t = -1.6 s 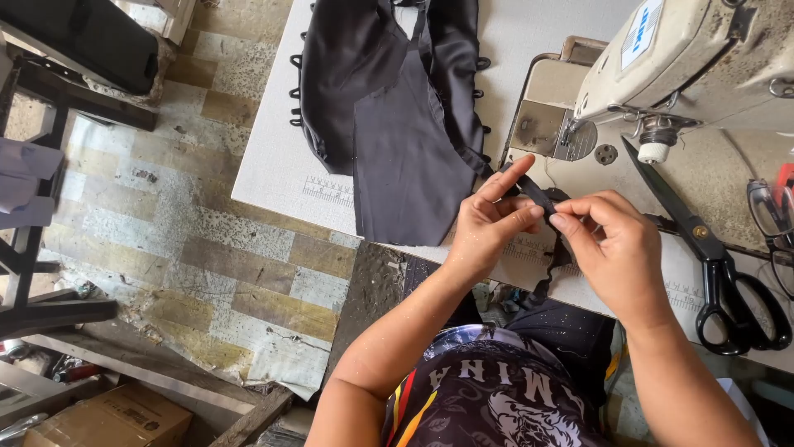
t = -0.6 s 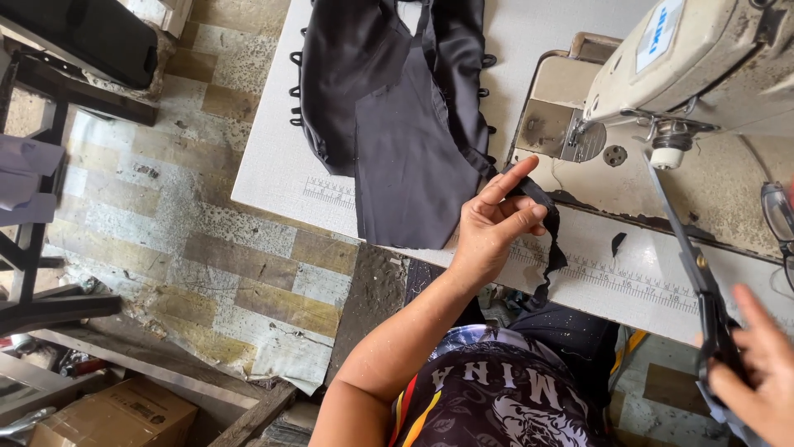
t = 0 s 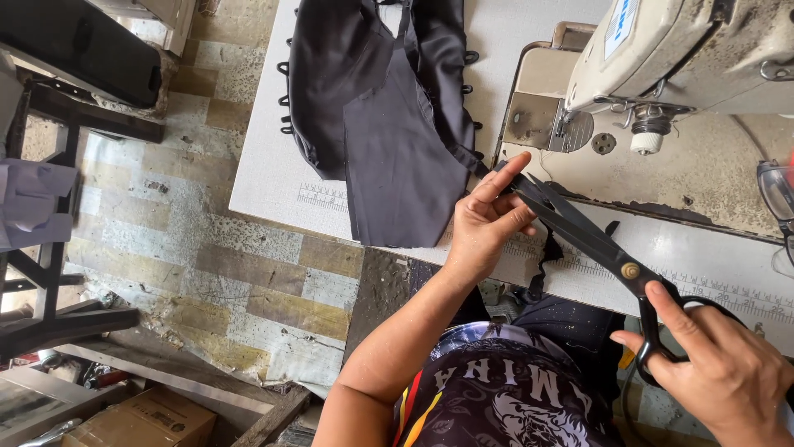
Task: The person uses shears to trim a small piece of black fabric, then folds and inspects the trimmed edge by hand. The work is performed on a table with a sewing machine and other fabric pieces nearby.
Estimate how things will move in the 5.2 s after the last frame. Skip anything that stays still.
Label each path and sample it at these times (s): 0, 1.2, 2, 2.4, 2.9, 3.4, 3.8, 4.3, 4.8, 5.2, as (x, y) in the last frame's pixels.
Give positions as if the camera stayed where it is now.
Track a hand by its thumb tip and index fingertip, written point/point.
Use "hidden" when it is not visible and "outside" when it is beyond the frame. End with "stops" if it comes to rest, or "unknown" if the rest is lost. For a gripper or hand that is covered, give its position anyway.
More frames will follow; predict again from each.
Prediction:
black tailor's shears: (630, 271) (624, 266) (647, 283) (648, 279) (647, 278) (683, 259) (687, 212) (694, 216) stops
black fabric garment strap: (543, 223) (546, 227) (547, 223) (546, 221) (546, 222) (544, 207) (546, 210) (547, 211) (539, 213) (519, 186)
dark-framed eyeglasses: (778, 205) (778, 205) (778, 205) (778, 205) (778, 205) (778, 205) (778, 205) (778, 205) (686, 225) (614, 240)
left hand: (537, 209)/(524, 157) (541, 215)/(526, 156) (540, 210)/(522, 153) (541, 211)/(523, 153) (541, 214)/(524, 154) (542, 212)/(523, 153) (545, 219)/(530, 159) (546, 221)/(537, 161) (532, 212)/(552, 194) (547, 219)/(552, 197)
right hand: (620, 337)/(652, 281) (623, 325)/(646, 279) (646, 339)/(674, 300) (648, 334)/(674, 297) (649, 337)/(674, 296) (669, 342)/(714, 282) (705, 281)/(698, 257) (639, 215)/(641, 207) unknown

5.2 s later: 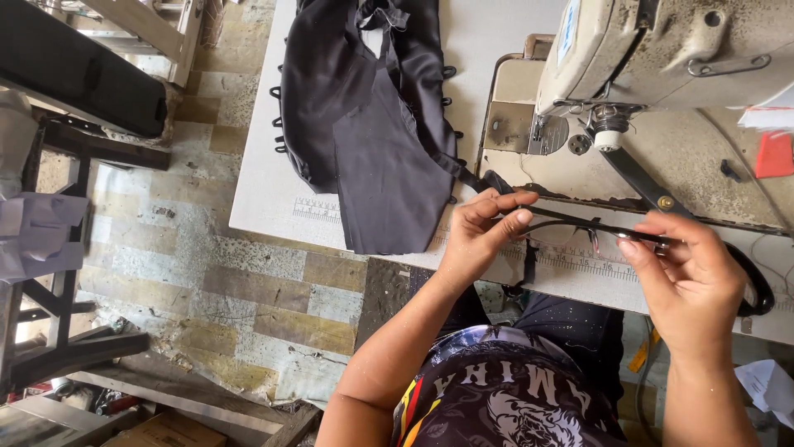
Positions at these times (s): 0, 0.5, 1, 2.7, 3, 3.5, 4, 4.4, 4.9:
black fabric garment strap: (499, 186) (511, 188) (506, 206) (482, 176) (515, 203) (510, 197) (519, 199) (520, 200) (510, 203)
dark-framed eyeglasses: (591, 231) (601, 235) (584, 258) hidden hidden hidden hidden hidden hidden
left hand: (527, 215)/(531, 195) (541, 230)/(546, 217) (551, 247)/(545, 234) (488, 174)/(466, 140) (516, 214)/(497, 175) (514, 211)/(492, 184) (520, 215)/(491, 199) (520, 215)/(490, 202) (501, 207)/(486, 183)
right hand: (628, 243)/(641, 233) (697, 247)/(702, 239) (630, 281)/(639, 256) (742, 390)/(731, 379) (633, 263)/(625, 257) (529, 204)/(527, 198) (536, 212)/(532, 204) (542, 210)/(536, 201) (550, 213)/(545, 215)

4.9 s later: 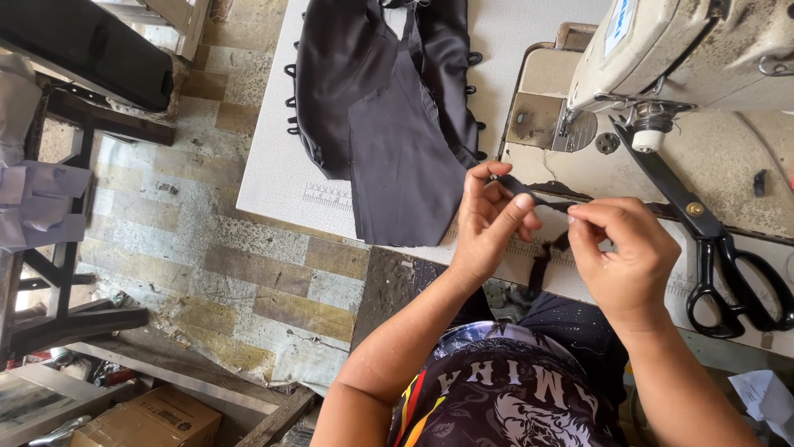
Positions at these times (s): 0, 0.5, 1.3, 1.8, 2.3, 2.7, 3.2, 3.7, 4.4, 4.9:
black tailor's shears: (698, 216) (698, 216) (698, 216) (698, 216) (698, 216) (698, 216) (668, 186) (671, 253) (651, 263) (649, 265)
black fabric garment strap: (536, 199) (554, 206) (548, 213) (558, 211) (555, 213) (555, 210) (548, 208) (537, 207) (549, 219) (550, 223)
left hand: (527, 202)/(512, 176) (548, 210)/(524, 163) (562, 225)/(529, 187) (551, 215)/(526, 179) (543, 212)/(526, 190) (529, 207)/(540, 202) (539, 216)/(529, 213) (539, 223)/(523, 224) (548, 230)/(513, 219) (551, 234)/(513, 222)
right hand: (577, 213)/(574, 213) (583, 212)/(579, 220) (572, 215)/(574, 213) (591, 220)/(587, 223) (608, 204)/(605, 210) (617, 209)/(611, 205) (634, 197)/(670, 155) (653, 266)/(659, 246) (616, 270)/(621, 264) (614, 275)/(617, 266)

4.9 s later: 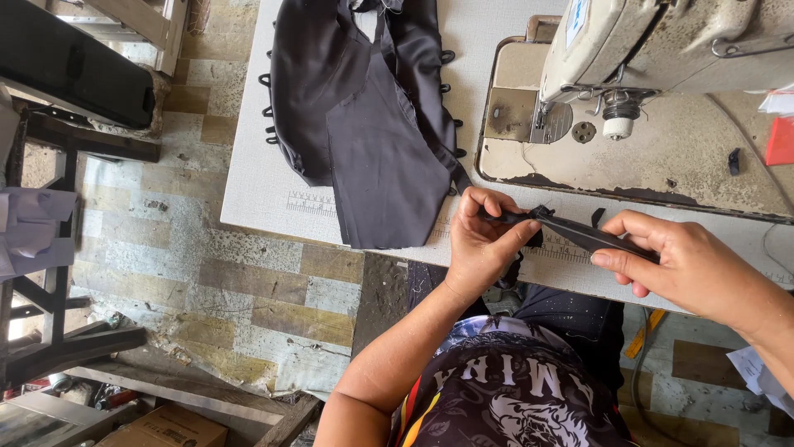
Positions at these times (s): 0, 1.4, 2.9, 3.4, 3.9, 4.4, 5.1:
black tailor's shears: (630, 250) (628, 225) (715, 200) stops
black fabric garment strap: (531, 215) (534, 214) (549, 225) (548, 219) (542, 225) (541, 222) (542, 217)
left hand: (533, 226)/(495, 217) (533, 226)/(495, 212) (525, 197)/(517, 209) (551, 236)/(532, 170) (540, 228)/(542, 208) (547, 232)/(550, 200) (546, 230)/(537, 181)
right hand: (597, 262)/(601, 253) (620, 239)/(603, 235) (579, 262)/(578, 267) (579, 254)/(581, 259) (562, 262)/(562, 259) (571, 231)/(572, 236) (582, 244)/(578, 237)

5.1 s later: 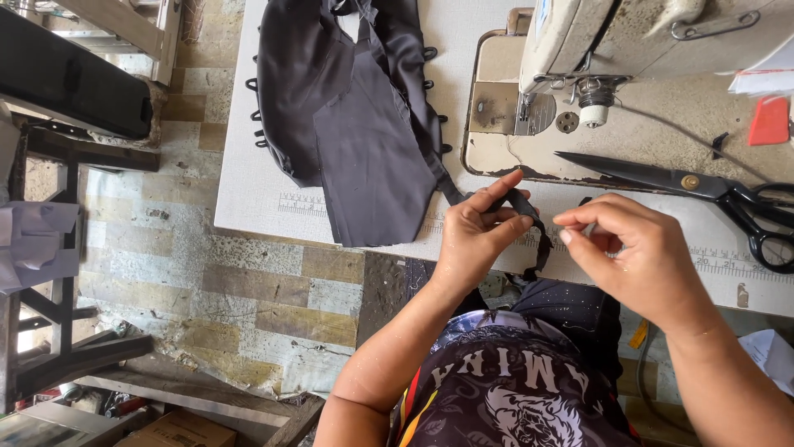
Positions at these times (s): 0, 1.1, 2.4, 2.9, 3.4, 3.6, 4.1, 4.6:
black fabric garment strap: (526, 209) (509, 202) (507, 198) (508, 198) (505, 199) (506, 200) (509, 203) (512, 204)
left hand: (530, 221)/(520, 173) (522, 219)/(481, 154) (524, 226)/(480, 149) (524, 227)/(477, 149) (521, 226)/(470, 152) (524, 231)/(477, 153) (528, 238)/(481, 154) (531, 241)/(489, 153)
right hand: (564, 233)/(559, 226) (559, 251)/(558, 239) (549, 260)/(548, 245) (548, 259)/(545, 244) (547, 269)/(548, 255) stops

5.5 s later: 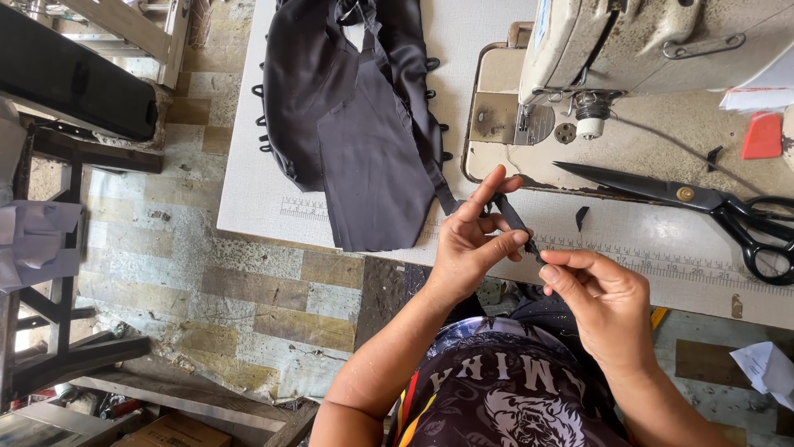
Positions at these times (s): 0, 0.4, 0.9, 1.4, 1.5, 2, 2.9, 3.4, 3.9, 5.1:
black fabric garment strap: (511, 216) (521, 223) (518, 216) (522, 224) (517, 225) (509, 223) (512, 222) (514, 223) (518, 220) (531, 225)
left hand: (524, 240)/(501, 169) (536, 253)/(516, 176) (445, 181)/(456, 169) (536, 240)/(505, 185) (534, 238)/(499, 185) (529, 249)/(503, 198) (537, 259)/(507, 182) (541, 266)/(514, 185) (496, 227)/(483, 180) (546, 260)/(524, 191)
right hand: (546, 274)/(546, 257) (543, 267)/(542, 240) (584, 269)/(583, 253) (568, 275)/(569, 257) (562, 277)/(563, 261) (555, 282)/(556, 265) (550, 288)/(554, 273) (550, 277)/(556, 266) (554, 276)/(555, 280) (554, 277)/(553, 282)

